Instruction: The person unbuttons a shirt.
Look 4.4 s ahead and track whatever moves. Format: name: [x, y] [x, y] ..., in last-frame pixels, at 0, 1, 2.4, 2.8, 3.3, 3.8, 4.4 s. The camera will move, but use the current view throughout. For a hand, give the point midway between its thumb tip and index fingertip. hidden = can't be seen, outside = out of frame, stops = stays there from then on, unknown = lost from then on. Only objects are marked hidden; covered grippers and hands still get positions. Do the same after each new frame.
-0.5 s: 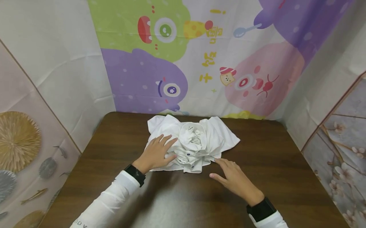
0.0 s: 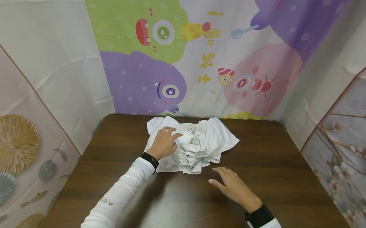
left hand: [177, 137] [178, 138] [180, 131] [181, 130] [178, 140] [172, 135] [175, 133]
right hand: [208, 171] [212, 176] [213, 167] [218, 153] [210, 134] [206, 133] [211, 127]

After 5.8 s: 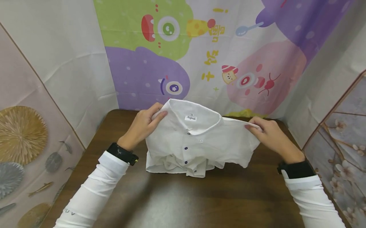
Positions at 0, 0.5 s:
white short-sleeved button-up shirt: [194, 142] [205, 160]
left hand: [165, 114] [158, 148]
right hand: [243, 129] [255, 130]

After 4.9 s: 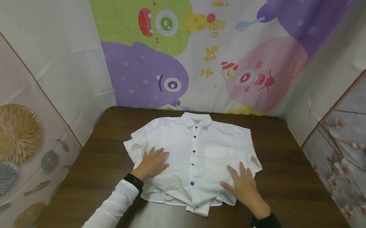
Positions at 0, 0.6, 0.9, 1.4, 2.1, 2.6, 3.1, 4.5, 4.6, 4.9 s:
white short-sleeved button-up shirt: [193, 161] [187, 152] [187, 152] [187, 152] [188, 150] [189, 157] [189, 161] [188, 167] stops
left hand: [166, 156] [155, 144] [132, 155] [138, 163] [134, 139] [137, 146] [132, 178] [130, 173] [132, 171] [159, 169]
right hand: [221, 171] [219, 155] [239, 167] [230, 167] [244, 136] [244, 147] [241, 180] [249, 179] [245, 175] [214, 167]

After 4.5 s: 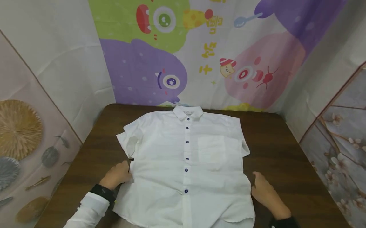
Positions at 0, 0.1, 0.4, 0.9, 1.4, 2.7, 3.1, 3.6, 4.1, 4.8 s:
white short-sleeved button-up shirt: [187, 163] [187, 163] [187, 164] [188, 160] [188, 162] [188, 161] [188, 161] [188, 161] [189, 156] [191, 158]
left hand: [130, 169] [132, 167] [158, 165] [166, 160] [164, 167] [177, 184] [179, 186] [181, 185] [189, 170] [198, 146]
right hand: [246, 175] [243, 171] [212, 163] [208, 161] [212, 166] [180, 194] [181, 191] [186, 191] [192, 173] [201, 147]

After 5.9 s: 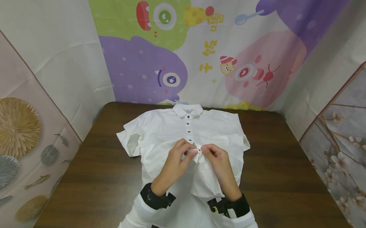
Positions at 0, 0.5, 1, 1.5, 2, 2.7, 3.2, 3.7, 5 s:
left hand: [195, 150] [195, 151] [194, 153] [194, 153] [192, 153] [193, 156] [189, 158] [184, 163] [183, 188]
right hand: [199, 146] [198, 147] [196, 151] [195, 151] [196, 153] [196, 152] [203, 149] [206, 154] [191, 177]

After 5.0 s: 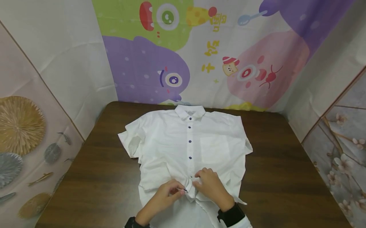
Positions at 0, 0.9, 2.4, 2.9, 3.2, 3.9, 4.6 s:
left hand: [184, 188] [191, 156] [194, 149] [194, 150] [193, 151] [189, 153] [185, 170]
right hand: [193, 177] [196, 157] [196, 148] [197, 149] [197, 148] [198, 151] [194, 162]

